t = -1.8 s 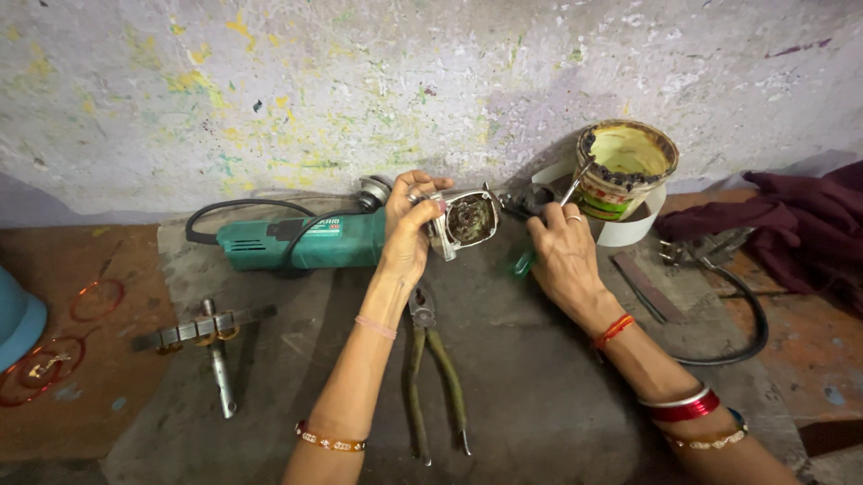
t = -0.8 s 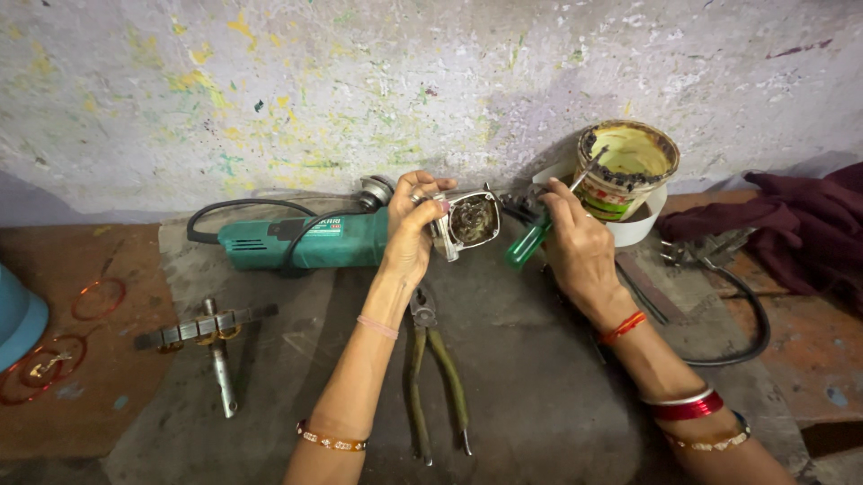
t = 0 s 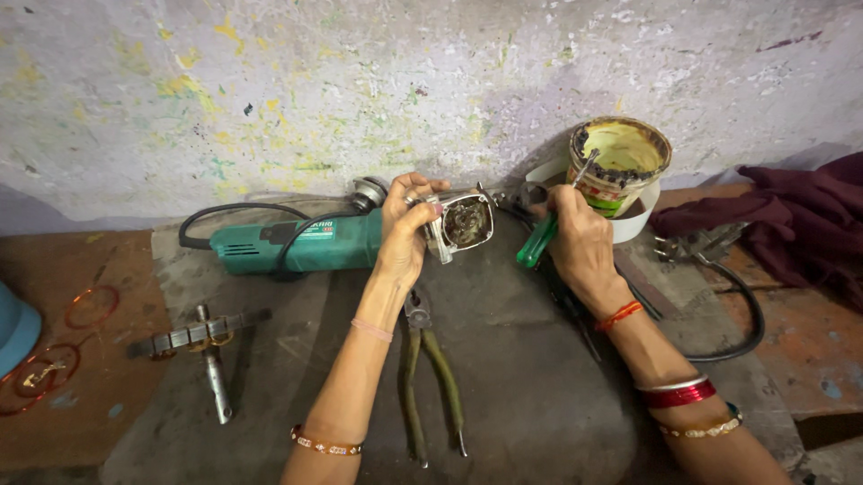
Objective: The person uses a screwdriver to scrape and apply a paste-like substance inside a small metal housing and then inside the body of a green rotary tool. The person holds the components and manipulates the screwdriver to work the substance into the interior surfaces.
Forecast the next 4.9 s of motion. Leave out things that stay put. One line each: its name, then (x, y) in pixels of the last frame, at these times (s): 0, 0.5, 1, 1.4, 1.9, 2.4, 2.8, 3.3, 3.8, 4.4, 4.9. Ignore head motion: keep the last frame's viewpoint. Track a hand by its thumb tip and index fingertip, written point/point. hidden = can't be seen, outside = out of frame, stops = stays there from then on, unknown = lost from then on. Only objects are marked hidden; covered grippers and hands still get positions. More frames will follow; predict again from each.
green-handled screwdriver: (556, 212) (549, 220) (547, 225) (552, 216) (544, 223) (541, 227) (547, 228) (551, 207) (559, 205) (559, 210) (545, 226)
right hand: (536, 209)/(556, 201) (519, 223)/(544, 212) (531, 221)/(539, 214) (532, 218)/(539, 203) (549, 238)/(531, 216) (535, 236)/(524, 210) (543, 223)/(530, 194) (544, 222)/(535, 205) (546, 226)/(537, 210) (526, 221)/(539, 211) (540, 251)/(534, 230)

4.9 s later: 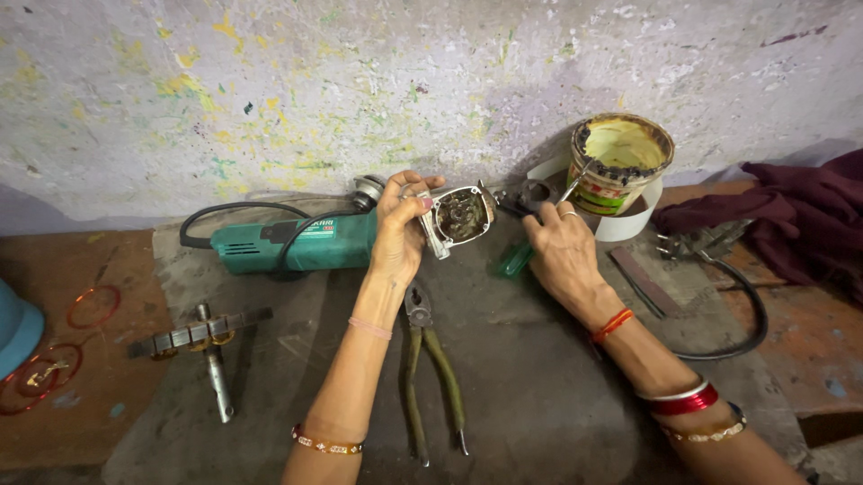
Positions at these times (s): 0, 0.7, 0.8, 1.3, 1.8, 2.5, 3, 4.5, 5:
green-handled screwdriver: (545, 224) (611, 265) (598, 261) (550, 249) (546, 241) (549, 247) (548, 246) (562, 232) (558, 237)
right hand: (540, 249)/(533, 227) (606, 236)/(593, 200) (617, 249)/(581, 219) (532, 229)/(536, 232) (528, 221)/(527, 226) (530, 222)/(530, 227) (528, 223)/(529, 228) (551, 205)/(543, 217) (541, 214)/(538, 218)

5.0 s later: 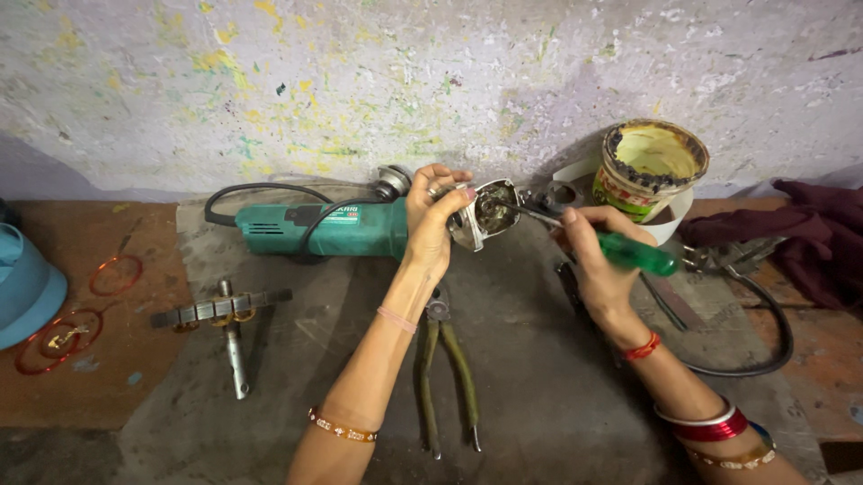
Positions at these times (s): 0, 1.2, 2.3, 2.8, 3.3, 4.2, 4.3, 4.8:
green-handled screwdriver: (589, 236) (583, 239) (601, 227) (603, 225) (601, 224) (603, 228) (606, 223) (598, 227)
right hand: (573, 211)/(569, 216) (566, 215)/(562, 221) (594, 197)/(582, 212) (596, 197)/(584, 211) (592, 197)/(582, 209) (591, 202)/(576, 214) (601, 195)/(589, 210) (586, 202)/(576, 215)

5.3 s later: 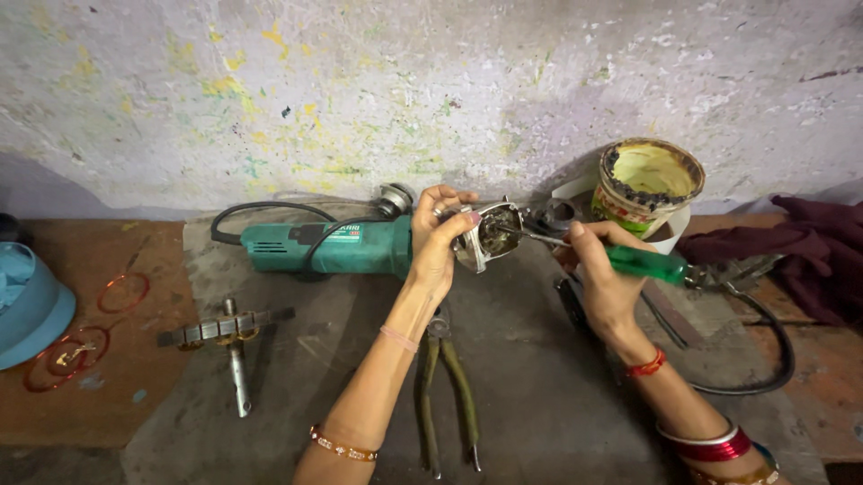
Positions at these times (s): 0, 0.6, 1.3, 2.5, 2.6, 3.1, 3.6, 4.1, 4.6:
green-handled screwdriver: (593, 252) (579, 251) (573, 246) (593, 249) (590, 249) (594, 238) (564, 281) (566, 289) (581, 270)
left hand: (472, 218)/(454, 192) (485, 227)/(464, 193) (519, 248)/(491, 204) (471, 225)/(448, 184) (471, 228)/(451, 185) (452, 222)/(441, 182) (473, 227)/(458, 189) (488, 235)/(465, 191) (471, 234)/(456, 186)
right hand: (580, 226)/(570, 235) (567, 228)/(558, 239) (576, 230)/(569, 238) (579, 224)/(571, 240) (577, 225)/(571, 242) (598, 216)/(590, 227) (540, 258)/(543, 262) (541, 262)/(549, 268) (561, 243)/(551, 260)

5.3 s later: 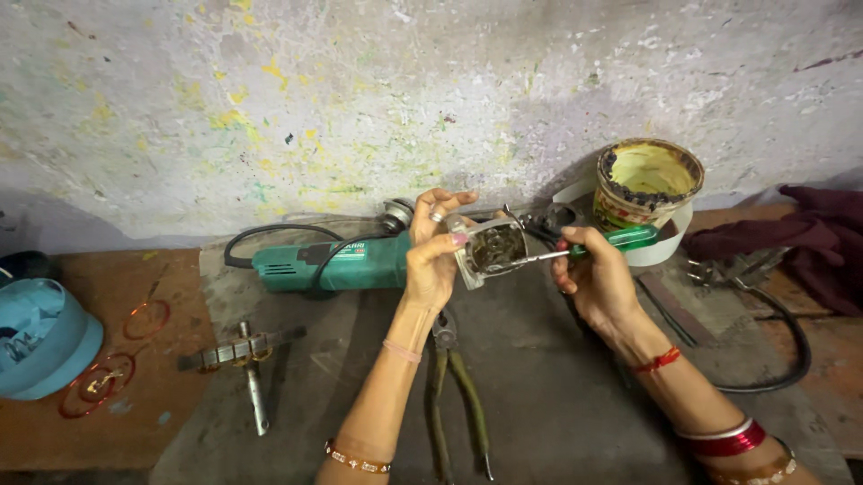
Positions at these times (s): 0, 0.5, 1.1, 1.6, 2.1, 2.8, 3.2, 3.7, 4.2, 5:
green-handled screwdriver: (573, 251) (592, 240) (578, 235) (584, 239) (583, 232) (568, 241) (581, 237) (567, 244) (570, 244) (576, 234)
left hand: (458, 239)/(447, 194) (445, 228)/(430, 194) stops
right hand: (572, 229)/(566, 242) (559, 227)/(579, 207) (549, 248)/(578, 230) (559, 235)/(571, 206) (583, 241)/(577, 231) (568, 263)/(561, 240) (584, 249)/(581, 236) (573, 258)/(570, 242) (577, 255)/(573, 243) (577, 246)/(567, 206)

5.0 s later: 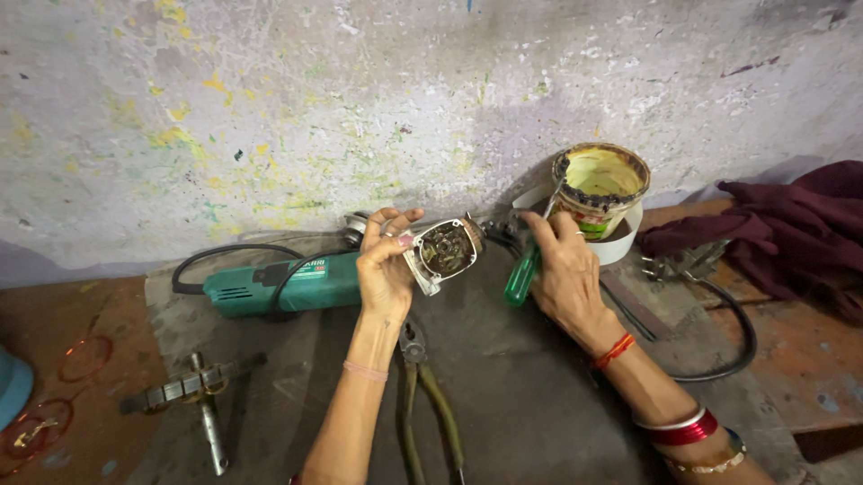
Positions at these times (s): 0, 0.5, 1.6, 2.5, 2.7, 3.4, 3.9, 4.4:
green-handled screwdriver: (537, 241) (540, 245) (579, 287) (506, 290) (505, 289) (509, 290) (505, 290) (504, 296)
left hand: (402, 243)/(396, 211) (404, 241)/(398, 211) (412, 232)/(394, 216) (424, 228)/(412, 231) (425, 228)/(414, 231) (422, 226)/(412, 231) (431, 231)/(417, 232) (422, 228)/(409, 229)
right hand: (538, 254)/(526, 214) (547, 262)/(543, 241) (558, 266)/(549, 252) (487, 278)/(497, 276) (484, 276)/(495, 276) (487, 273)/(500, 276) (483, 275)/(495, 275) (484, 280)/(494, 283)

